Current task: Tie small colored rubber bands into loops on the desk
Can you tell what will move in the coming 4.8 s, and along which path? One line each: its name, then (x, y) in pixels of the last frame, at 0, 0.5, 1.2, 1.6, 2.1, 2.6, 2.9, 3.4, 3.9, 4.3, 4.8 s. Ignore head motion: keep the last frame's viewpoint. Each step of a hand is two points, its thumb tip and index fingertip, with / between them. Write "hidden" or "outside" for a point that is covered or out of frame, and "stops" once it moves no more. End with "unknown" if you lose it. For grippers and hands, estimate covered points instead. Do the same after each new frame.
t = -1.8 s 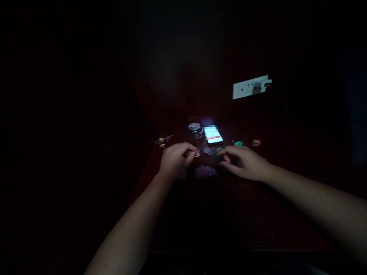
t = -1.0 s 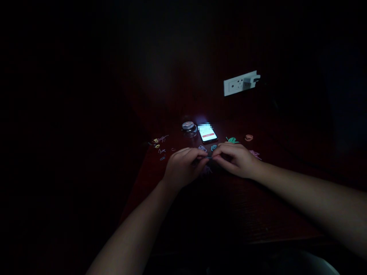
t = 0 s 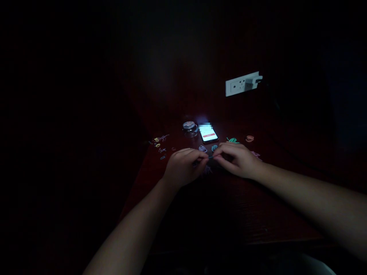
small blue rubber band: (210, 157) (211, 157) (211, 158) (211, 158) (210, 159) (223, 157) hidden hidden hidden hidden hidden
small blue rubber band: hidden hidden hidden hidden hidden hidden hidden hidden (163, 157) (165, 151) (178, 148)
left hand: (207, 160)/(207, 159) (205, 160)/(206, 160) (206, 161)/(206, 162) (205, 161)/(205, 162) (205, 162)/(205, 162) (197, 158)/(196, 159) (171, 157)/(170, 154) (162, 161)/(162, 156) (161, 160)/(161, 161) (164, 150)/(163, 152) (176, 149)/(174, 149)
right hand: (215, 159)/(214, 159) (217, 158)/(215, 159) (215, 160)/(214, 161) (217, 159)/(216, 160) (215, 162)/(214, 162) (226, 155)/(227, 157) (232, 158)/(233, 159) (232, 158)/(234, 160) (227, 162)/(233, 162) (228, 155)/(235, 158) (227, 154)/(229, 156)

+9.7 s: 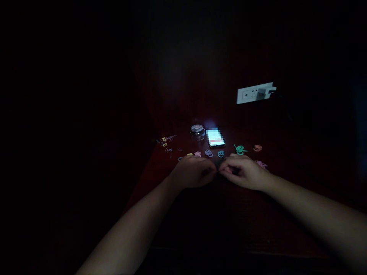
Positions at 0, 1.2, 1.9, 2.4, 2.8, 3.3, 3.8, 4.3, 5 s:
small blue rubber band: (218, 171) (217, 170) (217, 170) (217, 170) (219, 167) (220, 166) (228, 162) hidden hidden
left hand: (213, 173)/(214, 173) (212, 171)/(211, 171) (211, 171)/(211, 172) (211, 172)/(211, 171) (178, 154)/(176, 157) (172, 159)/(168, 159) (170, 158)/(169, 159) (175, 160)/(173, 160) (178, 156)/(175, 157)
right hand: (222, 172)/(222, 173) (223, 170)/(222, 172) (224, 170)/(225, 173) (223, 170)/(225, 173) (224, 168)/(225, 171) (225, 167)/(225, 169) (232, 160)/(231, 161) (235, 160)/(235, 163) (234, 158)/(237, 162)

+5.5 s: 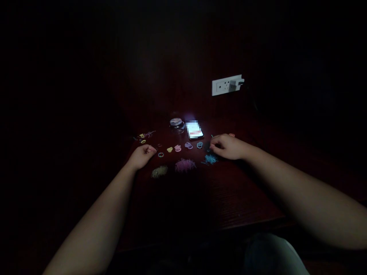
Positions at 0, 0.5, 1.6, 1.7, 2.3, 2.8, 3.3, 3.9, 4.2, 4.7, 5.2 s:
small blue rubber band: (155, 151) (154, 147) (198, 162) (197, 162) stops
left hand: (158, 152)/(155, 153) (154, 147)/(153, 149) (195, 163)/(195, 162) (195, 163)/(194, 162) (192, 161)/(191, 162) (191, 161)/(191, 161) (192, 159)/(191, 159) (194, 162)/(193, 157) (193, 161)/(192, 159) (192, 162)/(191, 162) (191, 162)/(191, 162)
right hand: (211, 149)/(216, 152) (210, 153)/(215, 156) (198, 162)/(205, 168) (198, 162)/(203, 168) (199, 158)/(202, 162) (199, 159)/(200, 161) (197, 159)/(198, 160) (197, 159)/(200, 160) (197, 160)/(199, 161) (198, 161)/(200, 158) (197, 164)/(199, 161)

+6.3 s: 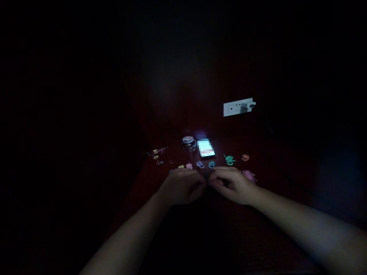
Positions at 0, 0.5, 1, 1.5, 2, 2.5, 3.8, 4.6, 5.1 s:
small blue rubber band: (208, 183) (208, 183) (207, 182) (208, 182) (208, 181) (207, 182) (208, 181) (208, 182) (222, 173)
left hand: (202, 186)/(204, 186) (203, 185)/(202, 186) (204, 185)/(203, 186) (203, 185)/(203, 186) (202, 183)/(202, 184) (203, 184)/(203, 185) (203, 184)/(203, 185) (201, 184)/(200, 185) (169, 164)/(168, 162)
right hand: (211, 183)/(212, 187) (213, 185)/(208, 180) (212, 185)/(207, 182) (213, 182)/(214, 186) (214, 183)/(214, 184) (208, 185)/(211, 188) (212, 181)/(212, 183) (214, 180)/(215, 183) (225, 171)/(224, 173)

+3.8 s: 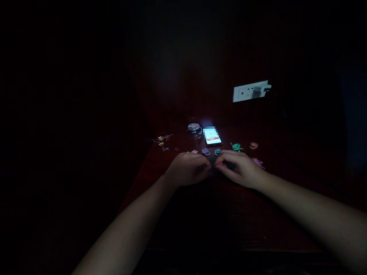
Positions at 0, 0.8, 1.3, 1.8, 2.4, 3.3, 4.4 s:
small blue rubber band: (213, 167) (214, 168) (228, 160) hidden hidden hidden hidden
small purple rubber band: (165, 149) (165, 149) hidden hidden (164, 151) (197, 152) (210, 157)
left hand: (208, 169)/(208, 170) (206, 169)/(205, 170) (174, 150)/(173, 149) (166, 152)/(167, 151) (163, 151)/(164, 148) (195, 152)/(196, 151) (202, 158)/(205, 157)
right hand: (218, 167)/(218, 168) (220, 166)/(221, 169) (231, 159)/(230, 161) (231, 164)/(228, 165) (231, 157)/(226, 159) (220, 161)/(218, 160) (217, 162)/(217, 165)

